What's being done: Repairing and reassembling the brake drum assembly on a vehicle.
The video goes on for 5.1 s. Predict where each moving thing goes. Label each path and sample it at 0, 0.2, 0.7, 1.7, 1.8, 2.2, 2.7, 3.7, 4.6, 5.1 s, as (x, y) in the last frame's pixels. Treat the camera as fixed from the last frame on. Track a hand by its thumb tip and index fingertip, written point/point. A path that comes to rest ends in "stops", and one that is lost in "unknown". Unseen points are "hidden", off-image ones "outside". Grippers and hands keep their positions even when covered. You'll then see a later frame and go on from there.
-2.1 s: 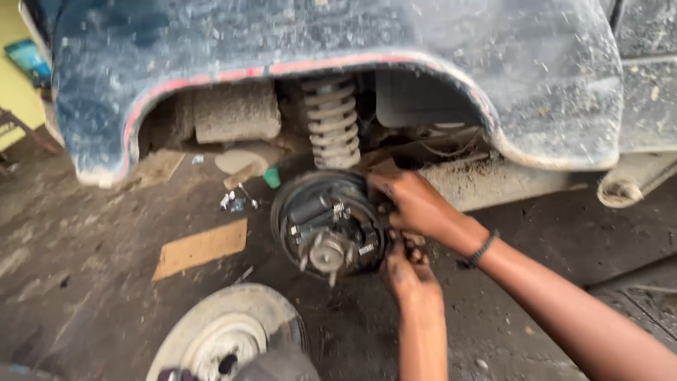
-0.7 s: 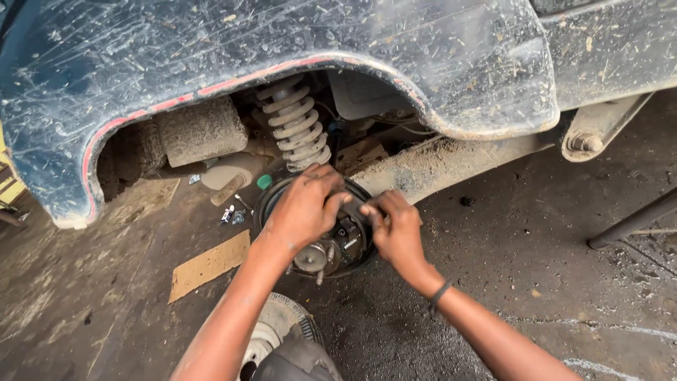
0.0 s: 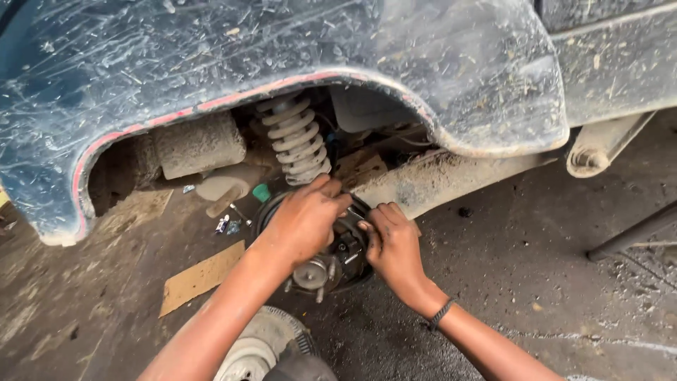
grey sandpaper strip: (358, 215) (360, 216) (364, 221) (357, 210) (361, 213) (373, 220) (376, 231) (375, 255) (368, 234) (370, 249)
left hand: (328, 218)/(346, 202) (334, 216)/(348, 205) (345, 216)/(350, 213) (337, 210)/(343, 206) (336, 213)/(342, 207) (357, 213)/(357, 211) (366, 221)/(362, 220) (368, 237)/(364, 234) (355, 227)/(351, 224) (366, 234)/(362, 229)
right hand: (371, 218)/(375, 218) (371, 222)/(374, 221) (370, 230)/(372, 229) (366, 218)/(370, 219) (368, 220)/(372, 220) (376, 227)/(380, 226) (379, 237)/(382, 235) (375, 248)/(377, 247) (372, 239)/(374, 237) (373, 247)/(375, 245)

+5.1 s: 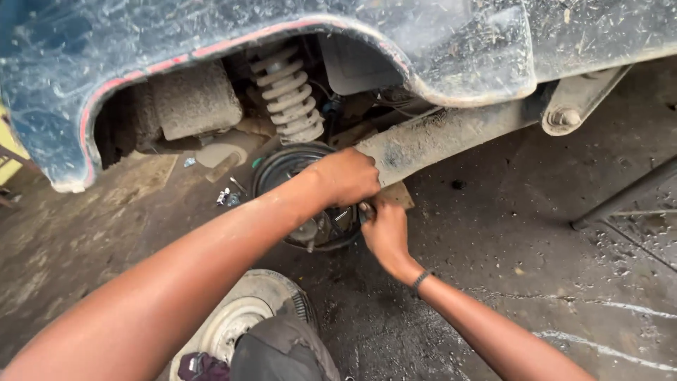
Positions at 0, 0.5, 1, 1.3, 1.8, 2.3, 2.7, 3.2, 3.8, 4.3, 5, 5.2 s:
grey sandpaper strip: (366, 210) (370, 219) (365, 226) (366, 226) (367, 224) (366, 217) (366, 244) (380, 226) (368, 217) stops
left hand: (362, 194)/(359, 190) (367, 212)/(362, 203) (363, 213)/(359, 205) (367, 216)/(363, 210) (366, 208)/(363, 203) (370, 208)/(365, 203) (380, 224)/(384, 217) (368, 254)/(349, 248) (365, 234)/(366, 236) (367, 230)/(373, 237) stops
right hand: (369, 209)/(371, 207) (369, 219)/(370, 218) (367, 220)/(370, 223) (370, 225)/(372, 226) (369, 221)/(368, 219) (371, 222)/(371, 221) (373, 236)/(373, 235) (380, 244)/(380, 229) (381, 206)/(372, 188) (378, 208)/(373, 182) (374, 208)/(366, 190) (372, 206)/(364, 185)

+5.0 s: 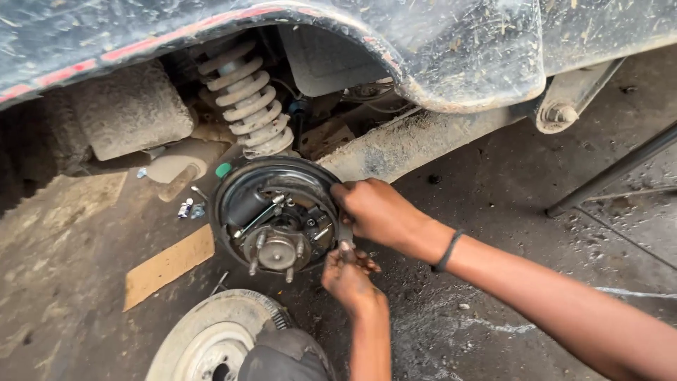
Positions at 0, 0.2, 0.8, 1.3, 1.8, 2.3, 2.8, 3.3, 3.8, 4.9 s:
grey sandpaper strip: (345, 232) (343, 227) (343, 230) (349, 211) (348, 221) (352, 223) (354, 227) (352, 220) stops
right hand: (349, 219)/(340, 200) (347, 217)/(338, 195) (356, 219)/(345, 193) (350, 226)/(353, 211) (354, 223)/(357, 213) (354, 231)/(359, 222) (354, 230)/(358, 222) (350, 224)/(354, 214) stops

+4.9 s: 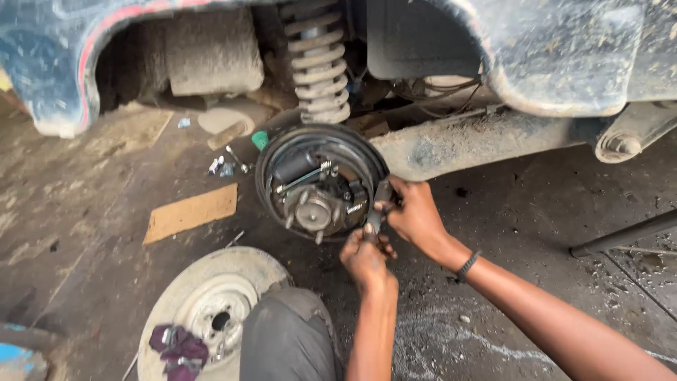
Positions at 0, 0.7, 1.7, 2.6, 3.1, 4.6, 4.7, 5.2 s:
grey sandpaper strip: (380, 203) (384, 212) (365, 185) (375, 188) (371, 189) (386, 201) (379, 194) (388, 209)
left hand: (369, 230)/(376, 236) (369, 232)/(377, 241) (354, 215)/(362, 219) (369, 176)/(368, 170) (352, 183)/(356, 175) (367, 198)/(362, 190) (360, 190)/(356, 180) (370, 204)/(366, 196)
right hand: (381, 204)/(384, 195) (382, 210)/(385, 202) (372, 185)/(373, 172) (377, 189)/(382, 191) (371, 191)/(377, 194) (384, 198)/(388, 200) (383, 191)/(389, 194) (389, 204)/(391, 207)

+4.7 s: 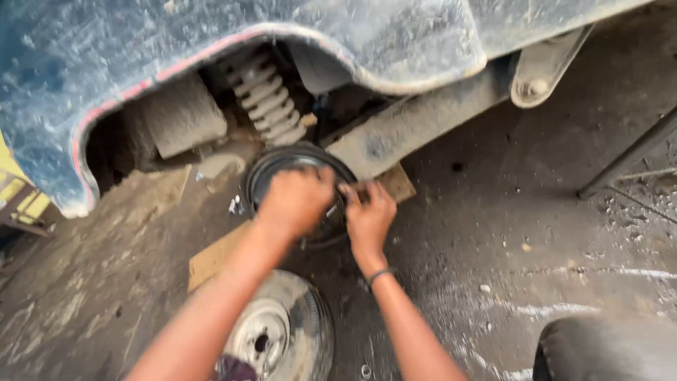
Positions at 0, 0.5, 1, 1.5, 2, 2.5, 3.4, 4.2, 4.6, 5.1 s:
grey sandpaper strip: (346, 190) (359, 202) (356, 206) (348, 197) (371, 172) (307, 179) (345, 210) (345, 212) (352, 213) (352, 203)
left hand: (327, 192)/(321, 184) (340, 202)/(335, 196) (335, 213)/(332, 204) (322, 196)/(322, 183) (352, 200)/(348, 181) (302, 172)/(307, 165) (335, 200)/(337, 192) (326, 205)/(337, 196) (339, 199)/(350, 195) (349, 207)/(348, 192)
right hand: (348, 187)/(355, 189) (359, 198)/(362, 200) (356, 206)/(360, 206) (350, 196)/(354, 202) (366, 197)/(365, 201) (360, 183)/(380, 159) (349, 212)/(353, 219) (351, 219)/(352, 225) (359, 205)/(366, 203) (354, 205)/(357, 207)

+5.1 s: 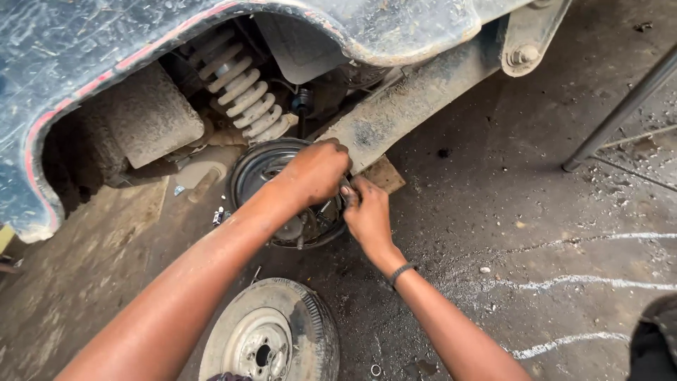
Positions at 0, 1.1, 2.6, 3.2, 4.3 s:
grey sandpaper strip: (346, 185) (349, 186) (348, 200) (346, 199) (345, 192)
left hand: (343, 190)/(340, 175) (340, 187)/(341, 171) (346, 193)/(343, 189) (338, 200)/(343, 190) (338, 193)/(339, 180)

